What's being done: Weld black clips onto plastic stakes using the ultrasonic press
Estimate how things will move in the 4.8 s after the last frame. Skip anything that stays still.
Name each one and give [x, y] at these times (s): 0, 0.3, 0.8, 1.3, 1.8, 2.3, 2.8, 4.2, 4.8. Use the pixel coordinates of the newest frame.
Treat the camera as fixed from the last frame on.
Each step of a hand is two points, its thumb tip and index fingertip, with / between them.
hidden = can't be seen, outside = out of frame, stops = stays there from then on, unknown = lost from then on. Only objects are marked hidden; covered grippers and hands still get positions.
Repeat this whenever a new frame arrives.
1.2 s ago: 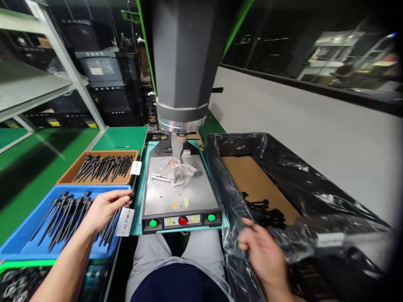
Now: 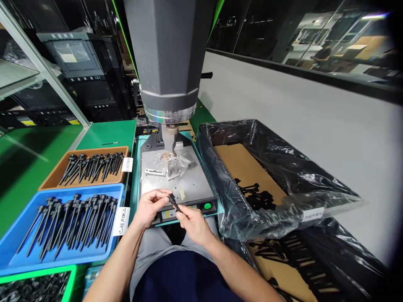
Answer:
black plastic stake: [178, 209] [178, 207] [197, 201] [182, 184] [189, 199] [173, 183] [176, 162] [171, 162] [171, 162]
clear plastic film: [173, 164] [173, 164] [173, 164] [173, 164] [167, 170] [162, 175] [162, 177] [159, 168] [164, 165]
left hand: [169, 199]/[168, 198] [173, 203]/[171, 196] [173, 198]/[170, 194] [160, 188]/[157, 186] [164, 187]/[160, 181] [165, 187]/[160, 177] [165, 188]/[158, 175] [153, 181]/[146, 170] [148, 175]/[137, 164]
right hand: [177, 213]/[172, 214] [176, 211]/[173, 215] [193, 183]/[190, 182] [175, 183]/[173, 180] [184, 183]/[180, 181] [167, 175]/[168, 171] [174, 162]/[174, 154] [186, 152]/[182, 152] [186, 146]/[188, 146]

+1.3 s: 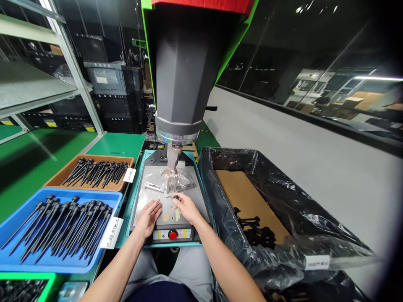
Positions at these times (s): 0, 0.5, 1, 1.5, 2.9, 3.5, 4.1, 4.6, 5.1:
black plastic stake: [179, 202] [183, 219] [170, 199] [176, 179] [171, 178] stops
clear plastic film: [173, 180] [167, 184] [162, 187] [162, 189] [160, 182] [165, 179] [165, 180] [164, 179] [167, 178]
left hand: [157, 203]/[154, 200] [161, 202]/[158, 195] [162, 201]/[159, 191] [162, 202]/[157, 188] [152, 193]/[147, 182] [148, 186]/[139, 175] [153, 188]/[146, 179] [152, 186]/[140, 176] unknown
right hand: [173, 199]/[171, 196] [180, 201]/[177, 199] [166, 190]/[167, 186] [175, 178]/[176, 171] [187, 171]/[183, 170] [188, 165]/[190, 165] [189, 168]/[191, 170] stops

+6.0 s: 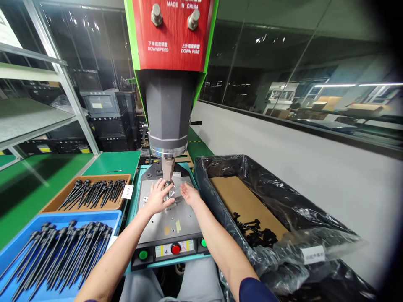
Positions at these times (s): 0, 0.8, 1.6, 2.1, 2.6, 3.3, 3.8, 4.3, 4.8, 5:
black plastic stake: [169, 189] [169, 189] hidden hidden hidden [167, 192] [166, 193] [177, 199] [182, 230] [173, 231]
clear plastic film: [172, 191] [168, 193] [168, 193] [168, 193] [167, 195] [160, 195] [155, 195] [159, 198] [166, 194] [166, 194]
left hand: [174, 199]/[173, 185] [153, 222]/[151, 208] [141, 251]/[135, 239] [163, 230]/[160, 226] [159, 205]/[160, 203] [157, 202]/[147, 189] [161, 204]/[149, 188] [163, 215]/[151, 197] [166, 239]/[165, 237] [173, 244]/[173, 235]
right hand: [184, 183]/[185, 184] [205, 211]/[208, 207] [208, 243]/[212, 229] [207, 242]/[211, 229] [203, 232]/[205, 225] [169, 193]/[170, 189] [168, 184]/[169, 182] [175, 196]/[176, 194] [177, 227]/[178, 217] [170, 233]/[173, 222]

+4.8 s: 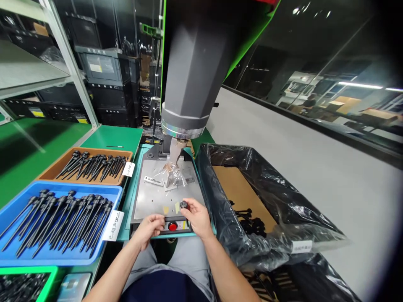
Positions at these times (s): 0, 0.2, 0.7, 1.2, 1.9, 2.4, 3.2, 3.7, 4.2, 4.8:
black plastic stake: [186, 214] [178, 213] [142, 218] [68, 223] hidden hidden hidden hidden hidden hidden
left hand: [167, 218]/[165, 215] [174, 224]/[174, 216] [144, 226]/[142, 230] [78, 223]/[77, 224] [141, 198]/[139, 200] unknown
right hand: [181, 210]/[182, 200] [174, 215]/[177, 205] [167, 215]/[168, 199] [171, 222]/[167, 212] [180, 194]/[181, 190] [164, 194]/[164, 193] [177, 191]/[177, 193] [175, 193]/[173, 193] [169, 197]/[169, 188] [189, 174]/[185, 175]

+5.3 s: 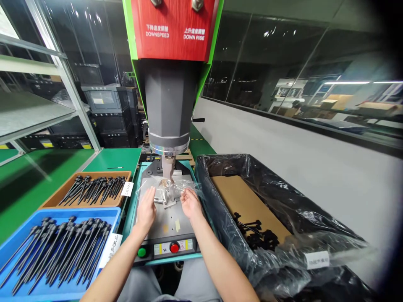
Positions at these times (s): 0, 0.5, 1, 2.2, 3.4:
left hand: [150, 202]/[154, 186] [140, 201]/[140, 189] [146, 201]/[149, 189] [170, 189]/[172, 180] [166, 186]/[170, 181]
right hand: [185, 189]/[188, 189] [180, 196]/[182, 196] [190, 186]/[191, 186] [176, 184]/[177, 186] [149, 231]/[151, 234]

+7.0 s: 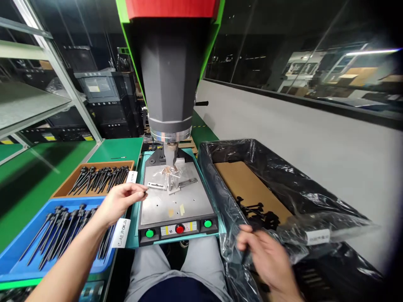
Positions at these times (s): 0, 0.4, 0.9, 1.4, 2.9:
clear plastic film: [170, 178] [170, 178] [170, 178] [170, 178] [161, 176]
black plastic stake: [246, 249] [192, 219] [191, 215] [189, 215] [173, 177]
small black clip: [145, 192] [178, 202] [185, 203] [184, 206] hidden
left hand: [146, 194]/[143, 195] [181, 207]/[178, 198] [184, 207]/[182, 201] [185, 213]/[183, 206] [152, 183]/[146, 175]
right hand: [247, 232]/[245, 243] [187, 218]/[183, 221] [187, 215]/[190, 226] [185, 215]/[187, 224] [173, 174]/[173, 170]

